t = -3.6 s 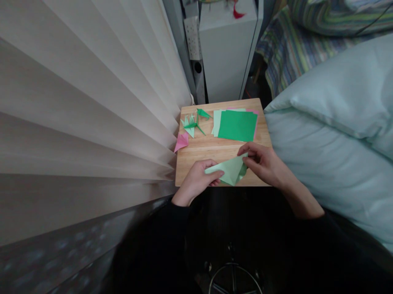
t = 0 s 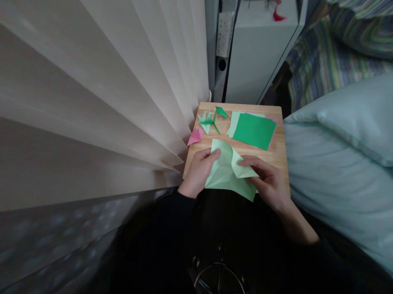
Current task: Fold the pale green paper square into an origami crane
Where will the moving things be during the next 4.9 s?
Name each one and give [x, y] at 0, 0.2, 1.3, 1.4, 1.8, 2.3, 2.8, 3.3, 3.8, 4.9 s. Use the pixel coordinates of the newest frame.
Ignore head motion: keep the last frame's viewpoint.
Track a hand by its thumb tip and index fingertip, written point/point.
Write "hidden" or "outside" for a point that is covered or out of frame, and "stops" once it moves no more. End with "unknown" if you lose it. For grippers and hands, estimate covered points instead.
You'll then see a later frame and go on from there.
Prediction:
creased pale green paper square: [230, 169] [232, 172] [230, 176] [230, 176] [230, 177] [231, 178] [232, 179] [231, 177] [231, 179] [241, 209]
left hand: [224, 150]/[225, 154] [226, 151]/[226, 158] [211, 147]/[213, 157] [211, 147]/[212, 157] [210, 146]/[210, 159] [207, 146]/[213, 155] [211, 143]/[216, 154] [232, 156]/[228, 158] [231, 157]/[223, 160] [258, 185]/[244, 183]
right hand: [243, 171]/[239, 166] [245, 166]/[237, 157] [241, 177]/[230, 167] [240, 175]/[231, 166] [238, 178]/[230, 169] [238, 176]/[231, 169] [237, 177]/[232, 170] [239, 176]/[232, 168] [238, 178]/[227, 171] [249, 198]/[250, 202]

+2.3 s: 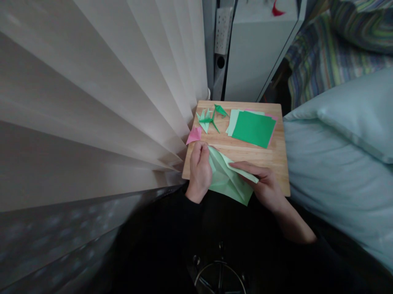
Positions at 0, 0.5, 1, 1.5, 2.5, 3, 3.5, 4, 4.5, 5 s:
creased pale green paper square: [230, 177] [231, 178] [230, 175] [230, 178] [240, 208] [275, 246] [252, 176] [256, 176] [247, 181] [243, 182]
left hand: [205, 145]/[212, 153] [209, 142]/[215, 152] [231, 154]/[227, 157] [230, 156]/[222, 158] [256, 183]/[243, 182] [321, 226]/[292, 214] [275, 162]/[252, 157] [279, 155]/[262, 154] [262, 156]/[252, 155] [256, 162]/[245, 160]
right hand: [237, 175]/[229, 167] [236, 176]/[231, 168] [238, 175]/[231, 167] [237, 177]/[226, 170] [248, 197]/[250, 201] [289, 226]/[286, 225] [256, 164]/[261, 167] [259, 165]/[261, 170] [253, 164]/[251, 173] [243, 169]/[246, 178]

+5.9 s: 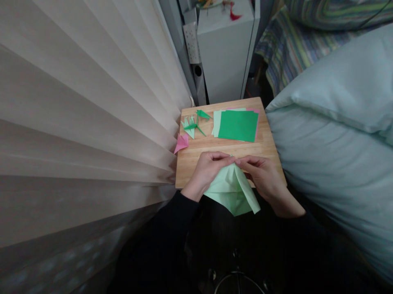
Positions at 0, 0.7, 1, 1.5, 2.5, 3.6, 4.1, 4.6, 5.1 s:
creased pale green paper square: [233, 189] [233, 188] [233, 185] [235, 185] [235, 184] [242, 187] [240, 185] [239, 190] [237, 187]
left hand: [241, 159]/[235, 161] [239, 157]/[235, 159] [230, 150]/[229, 155] [241, 158]/[235, 159] [242, 159]/[231, 163] [244, 173]/[241, 160] [246, 165]/[237, 162] [242, 160]/[234, 163] [239, 157]/[232, 162]
right hand: [233, 161]/[235, 166] [233, 161]/[234, 167] [234, 163]/[233, 167] [234, 162]/[233, 167] [232, 165]/[236, 171] [239, 166]/[240, 174] [237, 164]/[240, 172] [236, 165]/[236, 170] [236, 166]/[239, 173]

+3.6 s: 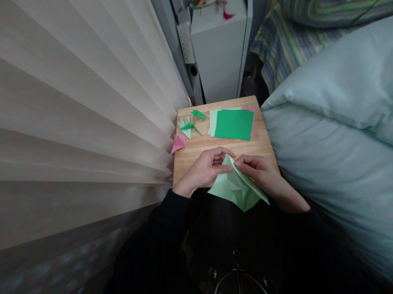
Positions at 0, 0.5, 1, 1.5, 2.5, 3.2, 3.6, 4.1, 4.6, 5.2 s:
creased pale green paper square: [237, 185] [234, 184] [234, 189] [233, 186] [228, 180] [231, 186] [225, 179] [226, 177] [227, 177] [230, 179]
left hand: [238, 172]/[235, 159] [240, 163]/[232, 161] [237, 159]/[229, 162] [233, 156]/[227, 161] [236, 162]/[227, 166] [236, 160]/[230, 164] [226, 152]/[224, 155] [222, 149]/[220, 153] [235, 163]/[228, 165] [235, 169]/[231, 158]
right hand: [233, 165]/[235, 173] [231, 163]/[235, 171] [230, 164]/[231, 169] [231, 165]/[234, 172] [229, 169]/[233, 172] [231, 165]/[231, 169] [231, 167]/[233, 171] [232, 168]/[236, 172] [231, 168]/[234, 170] [233, 167]/[230, 163]

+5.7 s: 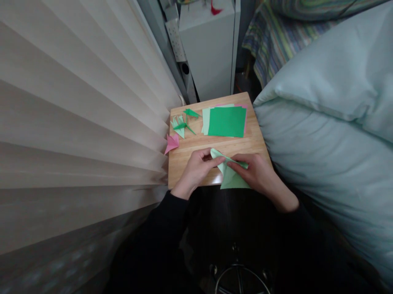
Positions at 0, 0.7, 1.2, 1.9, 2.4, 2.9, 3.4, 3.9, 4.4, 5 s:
creased pale green paper square: [231, 171] [227, 179] [234, 189] [238, 176] [237, 178] [232, 180] [235, 177] [236, 181] [240, 183] [241, 184]
left hand: [228, 158]/[223, 159] [217, 148]/[218, 149] [219, 154]/[221, 152] [215, 149]/[216, 148] [230, 159]/[225, 151] [224, 153]/[217, 161] [225, 157]/[224, 150] [231, 163]/[226, 159] [227, 156]/[220, 160] [234, 161]/[232, 158]
right hand: [226, 164]/[227, 170] [226, 166]/[226, 166] [248, 157]/[237, 174] [232, 165]/[237, 174] [231, 166]/[233, 173] [230, 169]/[230, 173] [231, 167]/[233, 172] [228, 167]/[228, 170] [231, 166]/[233, 176] [232, 162]/[234, 173]

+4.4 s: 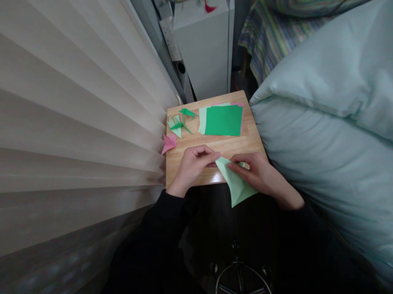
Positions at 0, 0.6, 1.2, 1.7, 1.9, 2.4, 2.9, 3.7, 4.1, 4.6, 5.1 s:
creased pale green paper square: [236, 182] [237, 182] [237, 180] [237, 181] [237, 181] [233, 188] [228, 195] [239, 184] [237, 178] stops
left hand: [223, 155]/[216, 159] [230, 160]/[227, 157] [228, 156]/[221, 159] [217, 147]/[215, 151] [228, 156]/[222, 159] [230, 160]/[224, 165] [230, 164]/[224, 167] [235, 166]/[225, 164] [227, 166]/[224, 169] [229, 166]/[223, 172] [229, 168]/[226, 172]
right hand: [227, 165]/[230, 175] [228, 161]/[230, 172] [228, 165]/[227, 170] [227, 166]/[228, 172] [227, 166]/[228, 171] [223, 174]/[228, 179] [231, 173]/[231, 178] [226, 169]/[230, 173] stops

